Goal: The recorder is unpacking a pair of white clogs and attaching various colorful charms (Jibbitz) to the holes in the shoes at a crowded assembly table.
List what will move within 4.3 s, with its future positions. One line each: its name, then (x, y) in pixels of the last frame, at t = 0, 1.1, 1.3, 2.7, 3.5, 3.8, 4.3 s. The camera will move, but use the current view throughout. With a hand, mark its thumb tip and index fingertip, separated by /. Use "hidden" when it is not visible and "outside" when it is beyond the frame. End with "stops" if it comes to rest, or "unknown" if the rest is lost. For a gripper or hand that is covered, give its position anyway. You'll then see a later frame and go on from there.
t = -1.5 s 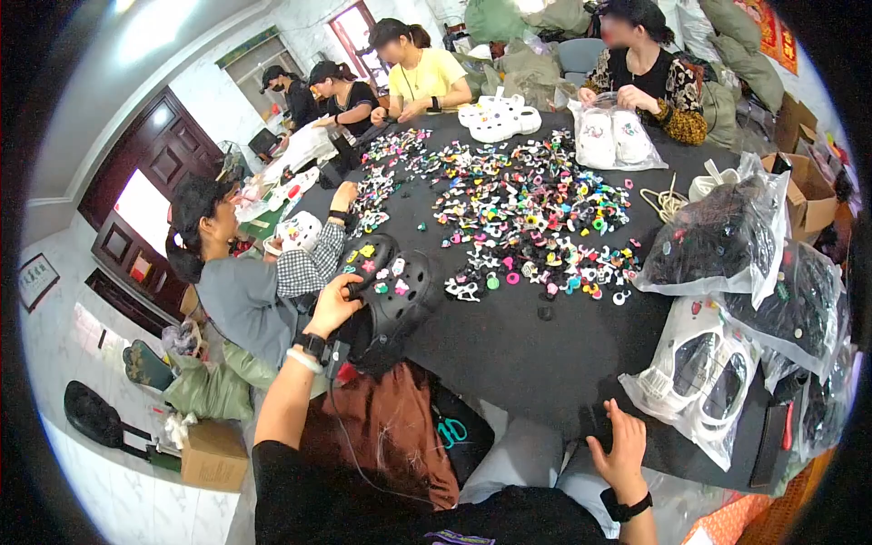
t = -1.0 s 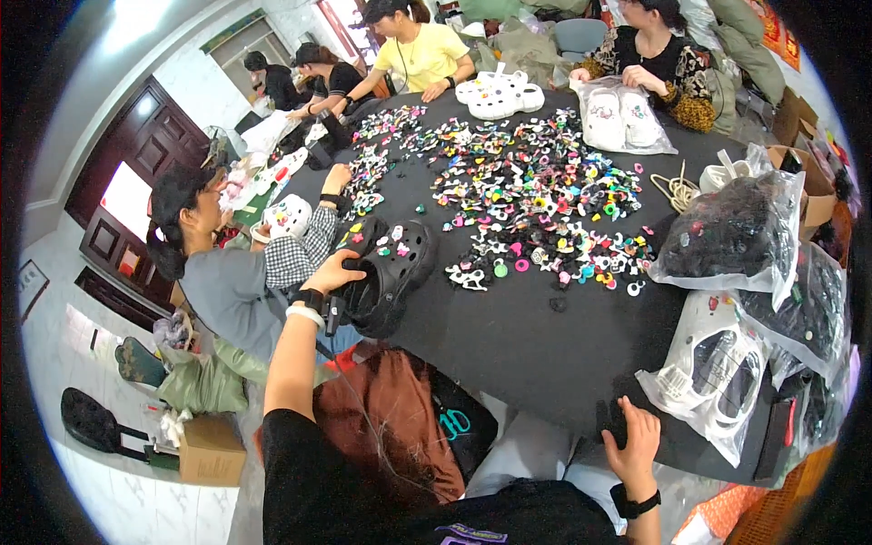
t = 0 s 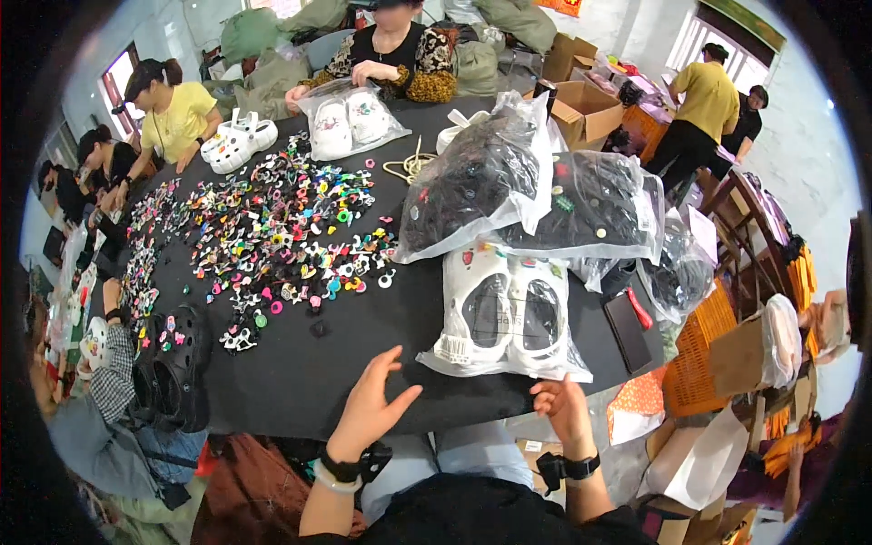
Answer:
pair of white clogs with charms: (505, 307) (503, 309) (499, 311) (415, 363) (415, 368) (410, 388) (409, 401)
clear plastic slipper bag: (504, 313) (503, 318) (500, 324) (412, 373) (408, 378) (408, 390) (405, 397)
left hand: (415, 392)/(399, 350) (422, 375)/(419, 367) (412, 378)/(408, 373) (348, 443)/(345, 424) (380, 455)/(387, 430) (367, 474)/(374, 452) (366, 478)/(375, 472)
right hand: (571, 374)/(541, 387) (526, 375)/(520, 385) (536, 387)/(531, 398) (530, 351)/(529, 332) (511, 330)/(508, 334) (512, 333)/(508, 336) (488, 337)/(484, 335)

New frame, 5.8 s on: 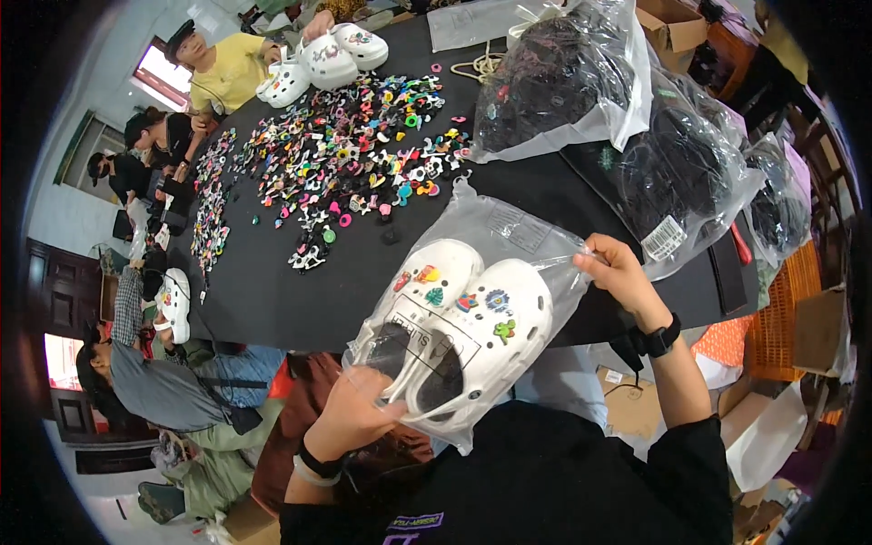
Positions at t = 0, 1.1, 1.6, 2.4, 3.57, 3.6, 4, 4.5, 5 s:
pair of white clogs with charms: (454, 331) (470, 322) (461, 326) (497, 403) (442, 385) (445, 382) (420, 365) (426, 297) (448, 304)
clear plastic slipper bag: (467, 311) (483, 299) (477, 299) (527, 389) (487, 351) (485, 346) (456, 332) (434, 263) (456, 275)
left hand: (397, 413)/(395, 407) (418, 417)/(410, 406) (400, 388)/(373, 361) (374, 466)/(358, 434) (372, 519)/(339, 469) (371, 520)/(339, 468) (314, 403)/(329, 396) (378, 350)/(366, 356) (445, 379)/(416, 388)
right hand: (575, 259)/(585, 270) (573, 242)/(578, 268) (575, 311)/(555, 330) (626, 327)/(614, 330) (639, 280)/(616, 299) (641, 268)/(616, 289) (614, 240)/(551, 257) (477, 421)/(491, 388) (499, 402)/(513, 379)

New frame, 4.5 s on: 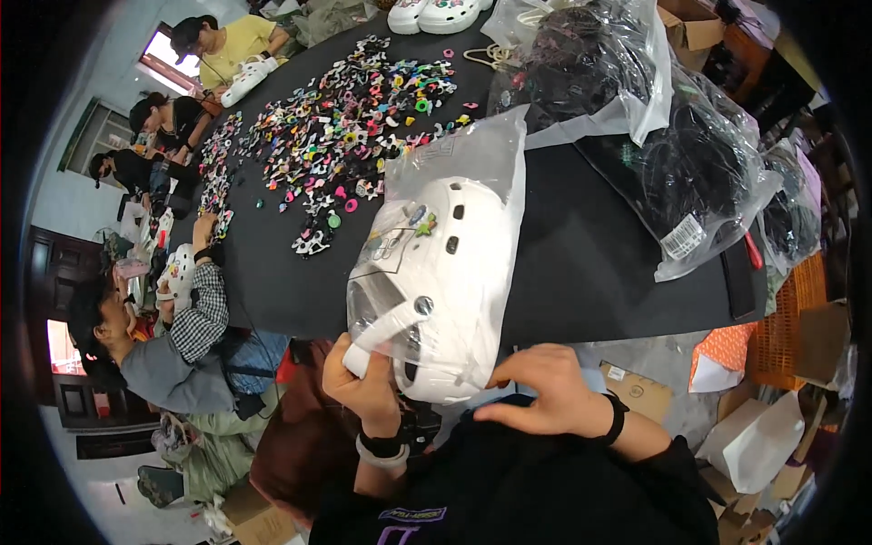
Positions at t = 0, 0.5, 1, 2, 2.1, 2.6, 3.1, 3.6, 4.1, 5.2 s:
pair of white clogs with charms: (433, 286) (456, 294) (457, 296) (453, 290) (453, 291) (457, 287) (457, 290) (467, 290) (497, 295) (487, 304)
clear plastic slipper bag: (443, 252) (464, 265) (464, 260) (455, 250) (454, 251) (452, 255) (451, 251) (452, 252) (476, 240) (482, 256)
left hand: (381, 339)/(369, 346) (449, 372)/(419, 380) (467, 406)/(436, 390) (448, 387)/(448, 374) (449, 389)/(451, 375) (465, 397)/(470, 377) (394, 353)/(398, 341) (434, 374)/(418, 348) (420, 319)/(410, 302) (492, 411)/(497, 364)
right hand: (480, 417)/(496, 383) (503, 397)/(518, 374) (522, 370)/(531, 355) (548, 346)/(552, 329) (548, 362)/(551, 353) (511, 402)/(495, 385) (467, 391)/(453, 382) (518, 389)/(511, 375) (545, 379)/(571, 368) (502, 423)/(477, 412)

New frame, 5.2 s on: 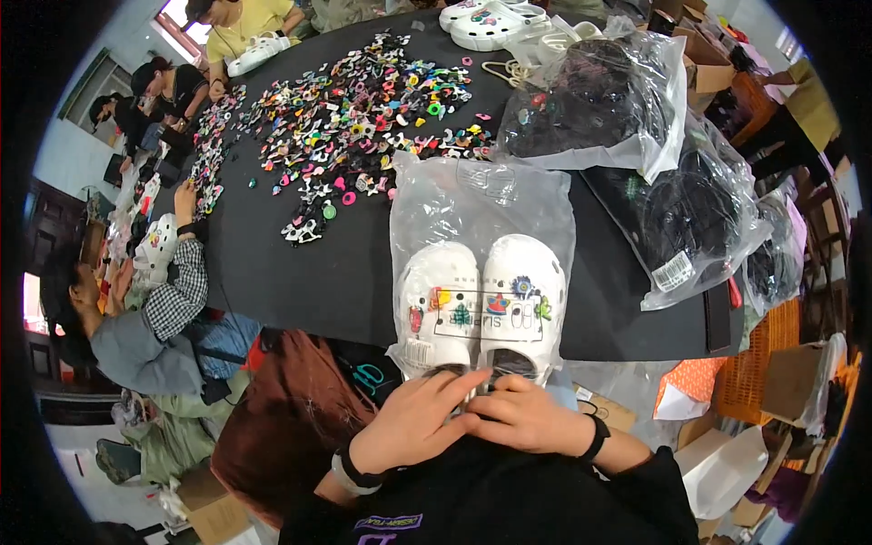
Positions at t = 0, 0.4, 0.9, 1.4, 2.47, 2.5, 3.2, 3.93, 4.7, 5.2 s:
pair of white clogs with charms: (480, 313) (486, 318) (489, 336) (485, 346) (416, 381) (419, 382) (405, 353) (436, 368) (463, 362) (460, 362)
clear plastic slipper bag: (480, 266) (487, 263) (501, 285) (515, 289) (539, 342) (543, 343) (509, 276) (548, 266) (551, 256) (516, 245)
left hand: (477, 420)/(484, 373) (495, 419)/(480, 388) (443, 401)/(445, 389) (450, 394)/(457, 370) (411, 432)/(427, 408) (411, 433)/(429, 408) (387, 402)/(400, 379) (411, 417)/(435, 397) (420, 406)/(438, 386) (420, 408)/(443, 391)
right hand: (485, 432)/(461, 420) (572, 364)/(577, 340) (604, 259)/(596, 236) (604, 260)/(595, 255) (640, 282)/(641, 267) (644, 285)/(644, 271) (641, 335)/(606, 312) (645, 279)/(638, 258) (557, 355)/(548, 352) (546, 284)/(551, 305)

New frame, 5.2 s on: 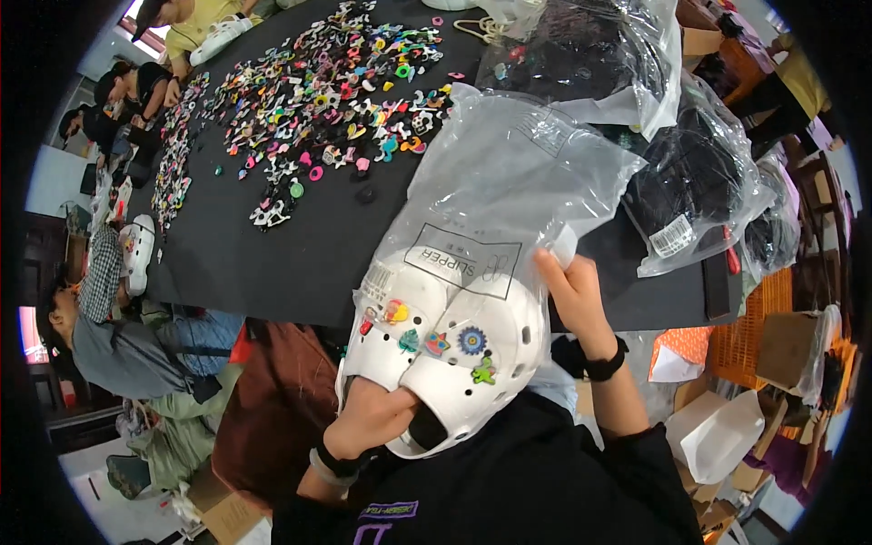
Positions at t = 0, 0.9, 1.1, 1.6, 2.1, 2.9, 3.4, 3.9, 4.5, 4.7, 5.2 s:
pair of white clogs with charms: (444, 349) (423, 358) (424, 374) (375, 358) (405, 262) (434, 249) (456, 240) stops
clear plastic slipper bag: (500, 211) (506, 233) (522, 273) (593, 288) outside (441, 202) (323, 268) (187, 252) (214, 242) (217, 240) (165, 142)
left hand: (408, 394)/(431, 374) (442, 412)/(445, 370) (446, 427)/(449, 385) (363, 405)/(376, 386) (392, 303)/(394, 298) (391, 290)/(396, 243) (207, 311)/(209, 298) (184, 305)/(184, 303) (207, 303)/(212, 287) (220, 315)/(224, 300) (225, 308)/(229, 296)
right hand: (535, 253)/(541, 275) (508, 243)/(515, 206) (484, 284)/(509, 266) (657, 267)/(645, 243) unknown

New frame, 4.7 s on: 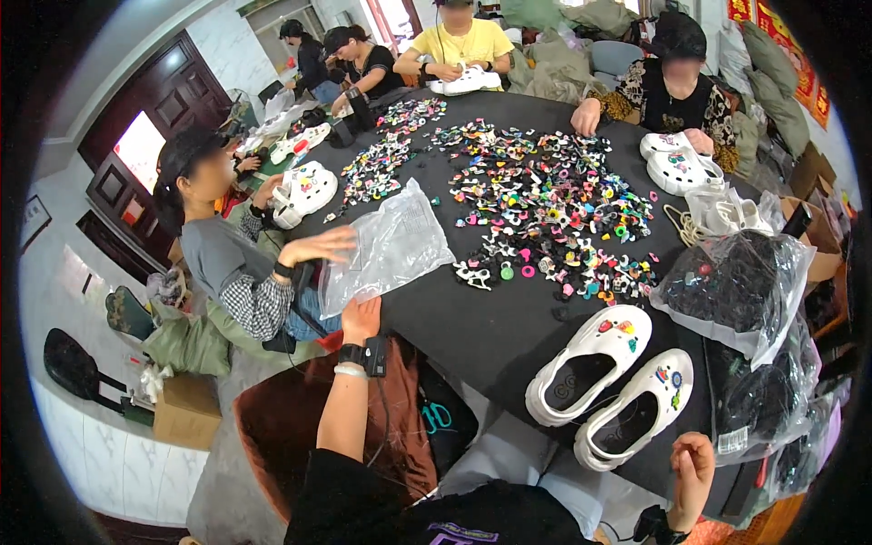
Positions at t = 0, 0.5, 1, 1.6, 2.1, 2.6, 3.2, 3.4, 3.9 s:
clear plastic slipper bag: (384, 247) (394, 136) stops
teal-handled scissors: (435, 414) (435, 414) (435, 414) (435, 414) (443, 417) (419, 430) (420, 441) (464, 467) (499, 476)
left hand: (349, 305)/(361, 297) (368, 306)/(377, 300) (551, 424)/(566, 408) (413, 415)/(418, 413) (447, 418)/(422, 418) (417, 431)/(427, 428) (413, 441)/(416, 434) (470, 488)/(466, 455) (502, 501)/(503, 467)
right hand: (684, 450)/(682, 441) (667, 454)/(668, 442) (631, 455)/(646, 435) (624, 474)/(626, 476) (624, 481)/(620, 489) (625, 464)/(625, 468) (586, 458)/(598, 430) (576, 447)/(586, 422) (569, 467)/(571, 460)

